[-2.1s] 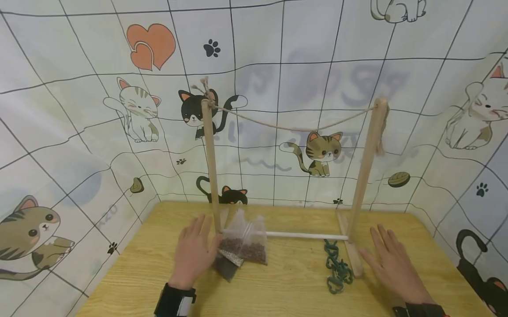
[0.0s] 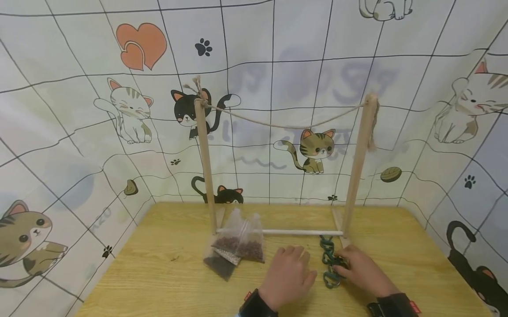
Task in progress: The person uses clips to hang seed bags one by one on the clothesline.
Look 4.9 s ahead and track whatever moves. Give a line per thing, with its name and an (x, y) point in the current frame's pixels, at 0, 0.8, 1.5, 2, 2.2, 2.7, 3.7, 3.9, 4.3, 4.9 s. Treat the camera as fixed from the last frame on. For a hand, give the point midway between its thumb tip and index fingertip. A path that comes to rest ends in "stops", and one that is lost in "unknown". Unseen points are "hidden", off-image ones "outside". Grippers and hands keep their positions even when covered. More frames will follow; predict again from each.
green plastic clip: (340, 263) (341, 255) (305, 244) (300, 247) (298, 249) (303, 247) (312, 246) (313, 246) (315, 244) (323, 237)
mesh bag of reddish-brown seeds: (251, 241) (251, 241) (251, 241) (251, 241) (251, 241) (251, 241) (251, 241) (260, 238) (263, 241) (271, 237)
left hand: (316, 264) (311, 258) (313, 244) (308, 252) (304, 256) (291, 241) (258, 222) (258, 223) (262, 230) (270, 230)
right hand: (336, 264) (338, 253) (313, 240) (312, 240) (311, 245) (315, 243) (324, 239) (325, 239) (327, 237) (336, 232)

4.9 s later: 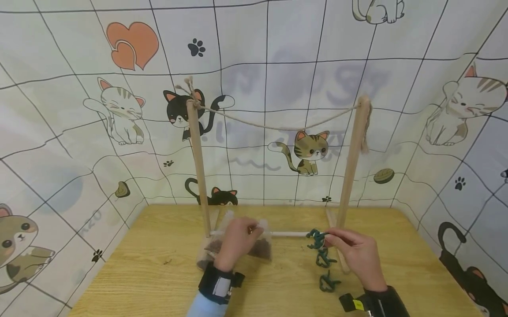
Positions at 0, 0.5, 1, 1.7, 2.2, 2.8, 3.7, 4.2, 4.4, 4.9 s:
green plastic clip: (317, 239) (332, 206) (345, 161) (361, 113) (355, 108) (348, 119) (341, 124) (331, 130) stops
mesh bag of reddish-brown seeds: (260, 242) (278, 227) (299, 201) (323, 167) (329, 163) (335, 156) (335, 158) (323, 160) stops
left hand: (264, 232) (287, 213) (304, 186) (330, 149) (335, 138) (343, 128) (336, 134) (317, 146) (306, 152) (280, 174)
right hand: (330, 234) (348, 204) (364, 158) (377, 105) (367, 97) (358, 105) (348, 118) (358, 131) (359, 147) (347, 192)

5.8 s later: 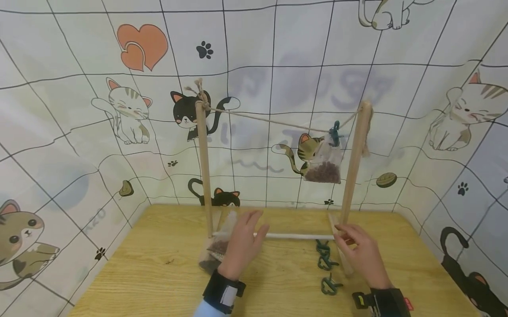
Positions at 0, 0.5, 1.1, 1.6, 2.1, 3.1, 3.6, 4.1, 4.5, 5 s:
green plastic clip: (325, 262) (325, 262) (325, 262) (326, 261) (324, 249) (293, 243) (297, 247) (295, 252) stops
left hand: (268, 219) (279, 230) (307, 256) (307, 257) (295, 244) (290, 240) (296, 246) (260, 224) (235, 220) (233, 216)
right hand: (338, 232) (338, 245) (341, 260) (340, 268) (339, 255) (308, 243) (310, 248) (310, 251) stops

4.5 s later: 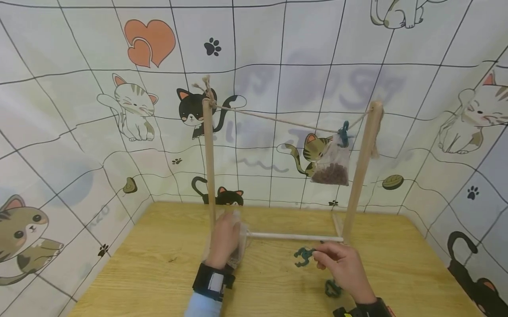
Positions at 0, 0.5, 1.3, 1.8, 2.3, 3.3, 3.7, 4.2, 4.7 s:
green plastic clip: (303, 256) (306, 257) (307, 256) (320, 244) (333, 209) (334, 134) (324, 129) (316, 133) (317, 133)
mesh bag of reddish-brown seeds: (240, 238) (240, 236) (237, 239) (247, 238) (274, 224) (300, 177) (306, 168) stops
left hand: (239, 219) (237, 215) (237, 224) (249, 223) (275, 207) (306, 156) (311, 144) (315, 139) (313, 142)
right hand: (317, 253) (318, 253) (319, 253) (334, 244) (350, 211) (351, 128) (339, 119) (326, 124) (321, 130)

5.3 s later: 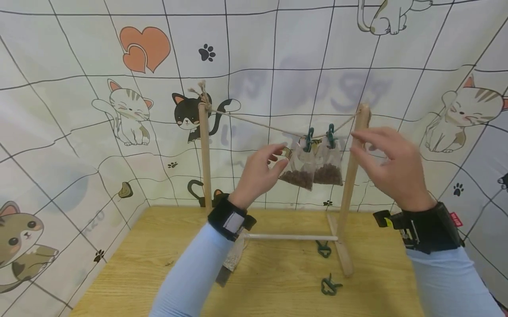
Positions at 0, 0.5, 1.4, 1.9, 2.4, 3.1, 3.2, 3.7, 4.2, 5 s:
green plastic clip: (329, 286) (329, 286) (329, 286) (329, 286) (329, 286) (329, 286) (330, 283) (311, 259) (290, 250) (291, 241)
left hand: (289, 154) (265, 173) (255, 219) (263, 228) (298, 249) (310, 270) (309, 270) (298, 253) (296, 251) (295, 245)
right hand: (357, 143) (348, 184) (338, 226) (336, 239) (341, 267) (343, 286) (343, 286) (323, 266) (305, 258) (305, 241)

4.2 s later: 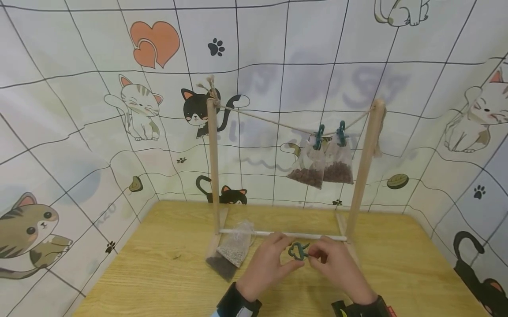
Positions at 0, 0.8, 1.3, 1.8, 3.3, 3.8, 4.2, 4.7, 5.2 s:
green plastic clip: (298, 251) (299, 242) (304, 246) (302, 250) (311, 245) (330, 203) (333, 171) (323, 140) (310, 127)
mesh bag of pale seeds: (237, 244) (237, 244) (237, 244) (237, 244) (247, 243) (265, 239) (278, 209) (282, 183) (283, 170)
left hand: (304, 251) (303, 245) (299, 244) (251, 222) (249, 235) (270, 224) (278, 189) (285, 161) (287, 148)
right hand: (312, 258) (313, 241) (315, 244) (317, 247) (326, 243) (347, 204) (351, 171) (342, 140) (323, 122)

